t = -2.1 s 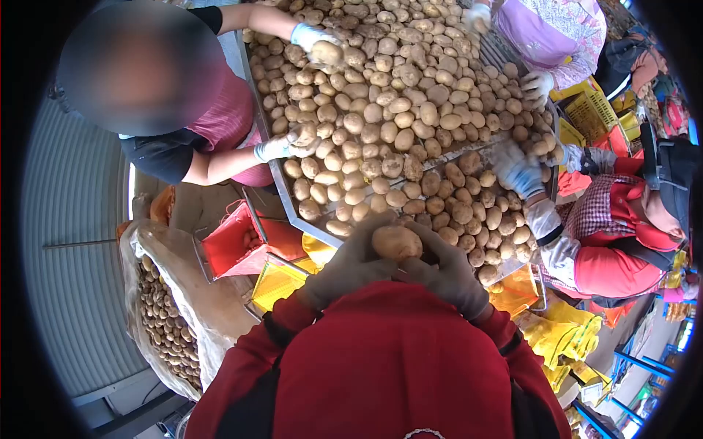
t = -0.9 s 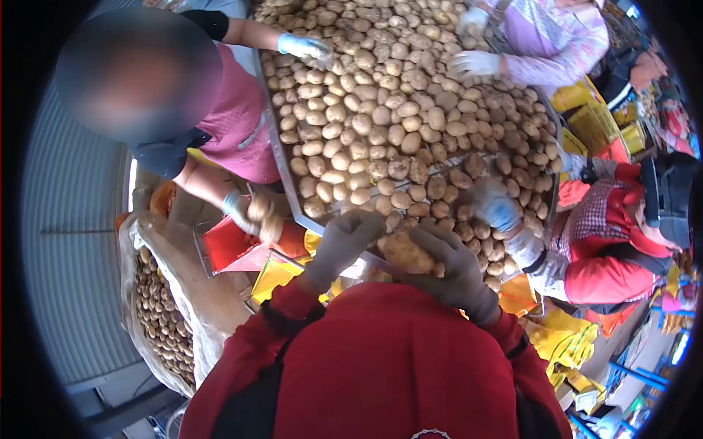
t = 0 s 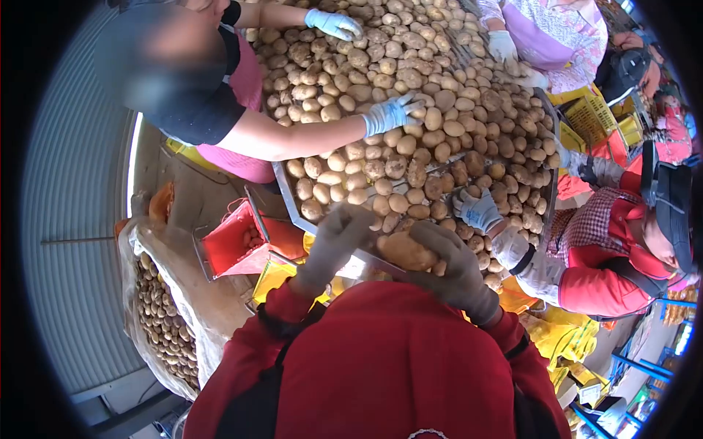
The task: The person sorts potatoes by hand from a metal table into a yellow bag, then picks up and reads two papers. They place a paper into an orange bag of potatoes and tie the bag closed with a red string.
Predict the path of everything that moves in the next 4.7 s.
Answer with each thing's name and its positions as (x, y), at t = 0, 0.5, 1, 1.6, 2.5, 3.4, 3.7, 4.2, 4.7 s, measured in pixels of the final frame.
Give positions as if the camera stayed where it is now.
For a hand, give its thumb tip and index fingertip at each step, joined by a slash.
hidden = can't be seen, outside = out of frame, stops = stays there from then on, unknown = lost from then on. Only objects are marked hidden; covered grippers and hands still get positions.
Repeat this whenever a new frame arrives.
large oblong potato: (406, 251) (397, 246) (406, 263) (410, 260) (398, 256) (312, 297) hidden hidden hidden
left hand: (372, 222)/(374, 211) (403, 269)/(404, 224) (406, 285)/(406, 236) (402, 280)/(414, 230) (398, 272)/(400, 233) (309, 295)/(319, 281) (270, 290)/(253, 288) (404, 255)/(412, 240) (399, 239)/(406, 219)
right hand: (412, 267)/(417, 224) (413, 256)/(418, 240) (436, 238)/(439, 224) (417, 274)/(415, 233) (425, 248)/(417, 241) (348, 244)/(341, 235) (368, 270)/(369, 251) (433, 297)/(432, 275) (457, 274)/(457, 254)

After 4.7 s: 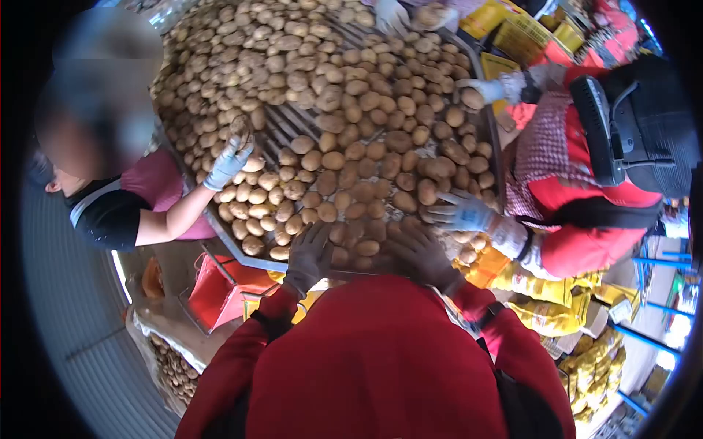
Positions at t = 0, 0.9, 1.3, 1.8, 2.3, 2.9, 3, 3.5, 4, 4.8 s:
brown oval potato: hidden hidden hidden hidden (324, 85) (313, 226) (315, 238) (297, 270) (295, 265) (268, 306)
left hand: (330, 246)/(329, 224) (356, 252)/(356, 227) (291, 245)/(305, 251) (292, 245)/(306, 250) (292, 243)/(306, 249) (323, 239)/(314, 210) (327, 252)/(319, 222) (303, 278)/(291, 249) (272, 264)/(285, 245) (281, 314)/(274, 301)
right hand: (401, 261)/(390, 241) (356, 181)/(349, 153) (366, 187)/(355, 174) (348, 154)/(350, 138) (310, 109)/(321, 88) (312, 238)/(302, 195) (316, 257)/(308, 219) (304, 272)/(300, 252) (307, 278)/(293, 247) (322, 267)/(319, 254)

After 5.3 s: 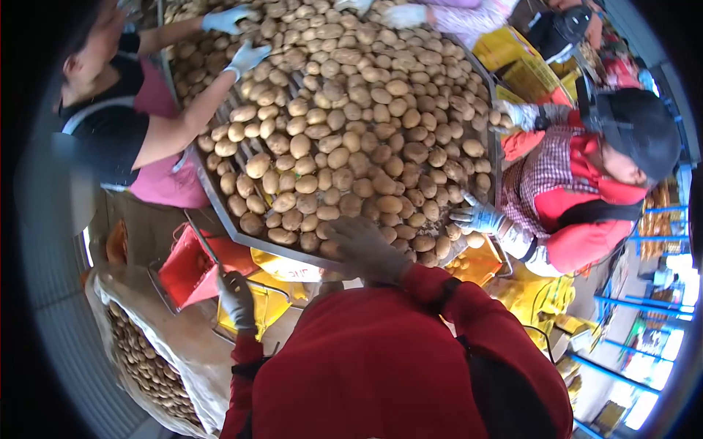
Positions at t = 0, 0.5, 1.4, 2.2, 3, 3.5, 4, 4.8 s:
small round potato: hidden hidden hidden hidden hidden (273, 255) (251, 322) hidden
left hand: (237, 275)/(223, 265) (367, 253)/(369, 225) (315, 242)/(317, 245) (314, 242)/(318, 243) (363, 210)/(352, 200) (262, 248)/(281, 234) (247, 316)/(246, 311) (339, 190)/(332, 164)
right hand: (337, 257)/(333, 233) (415, 276)/(417, 252) (469, 230)/(481, 222) (431, 214)/(438, 199) (403, 260)/(397, 248) (318, 227)/(309, 218) (315, 236)/(317, 224) (372, 264)/(364, 250)

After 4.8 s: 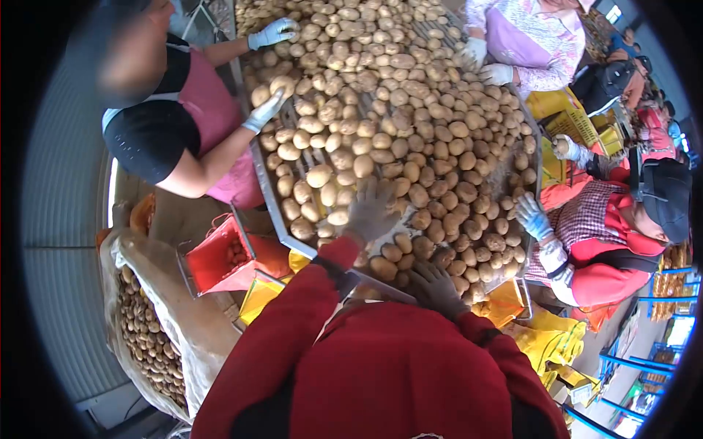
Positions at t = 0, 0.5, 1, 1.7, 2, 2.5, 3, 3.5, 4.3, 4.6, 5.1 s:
large yellowish blemished potato: hidden hidden hidden (391, 194) (407, 224) (409, 239) (414, 249) (423, 252) (418, 247) (415, 250) (389, 233)
left hand: (396, 213)/(394, 189) (375, 234)/(374, 211) (321, 217)/(313, 201) (317, 217)/(313, 208) (368, 220)/(361, 207) (371, 224)/(364, 224) (364, 219)/(359, 220) (410, 254)/(403, 239) (374, 219)/(369, 207) (393, 224)/(393, 214) (398, 252)/(390, 210)
right hand: (414, 287)/(410, 273) (417, 172)/(417, 152) (361, 203)/(360, 194) (383, 211)/(386, 175) (398, 238)/(397, 202) (403, 241)/(397, 216) (418, 238)/(398, 229) (433, 240)/(409, 248) (413, 249)/(408, 235) (414, 248)/(407, 228) (392, 266)/(396, 208)

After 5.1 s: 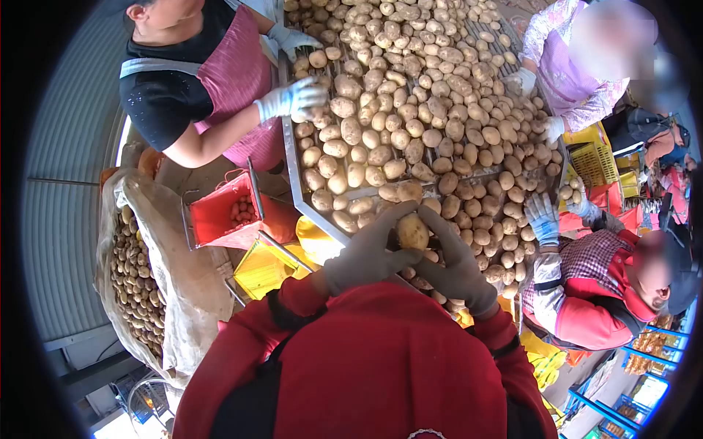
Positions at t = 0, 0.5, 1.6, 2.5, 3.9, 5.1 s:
large yellowish blemished potato: (412, 233) (392, 253) hidden hidden hidden hidden
left hand: (417, 255)/(417, 209) (390, 257)/(408, 245) (276, 246)/(264, 232) (438, 233)/(440, 212) (359, 196)/(360, 175) (386, 233)/(395, 229)
right hand: (408, 267)/(426, 209) (423, 233)/(418, 228) (407, 261)/(409, 256) (450, 217)/(448, 205) (431, 96)/(436, 83) (409, 227)/(405, 216)

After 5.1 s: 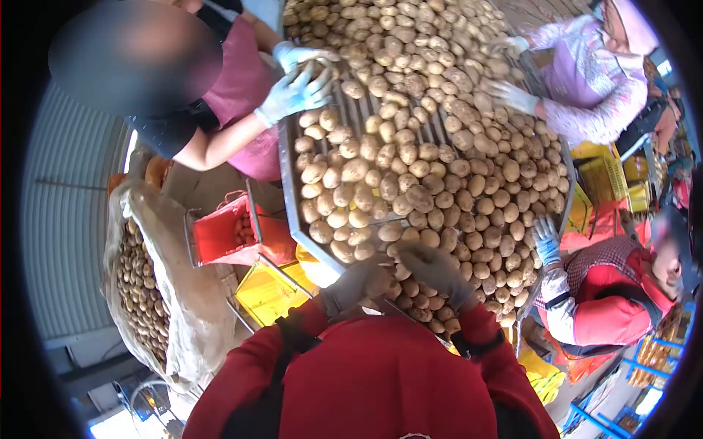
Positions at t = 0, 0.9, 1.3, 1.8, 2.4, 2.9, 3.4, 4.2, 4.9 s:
round brown potato: (378, 282) (294, 310) (340, 313) hidden hidden (376, 337) (383, 342) (388, 338) (387, 327)
large rough-skinned potato: hidden hidden (373, 283) (430, 311) (425, 320) (413, 309) (423, 316) (424, 312) (418, 300)
left hand: (382, 263)/(392, 258) (308, 314)/(299, 290) (346, 274)/(376, 282) (428, 318)/(433, 288) (412, 335)/(422, 298) (408, 313)/(409, 291) (409, 302)/(434, 303) (414, 299)/(434, 309) (411, 286)/(426, 288)
right hand: (404, 258)/(402, 246) (344, 176)/(351, 159) (371, 303)/(356, 258) (456, 317)/(449, 299) (456, 301)/(468, 285) (455, 302)/(448, 289) (460, 301)/(466, 293) (449, 291)/(457, 281) (450, 298)/(447, 294)

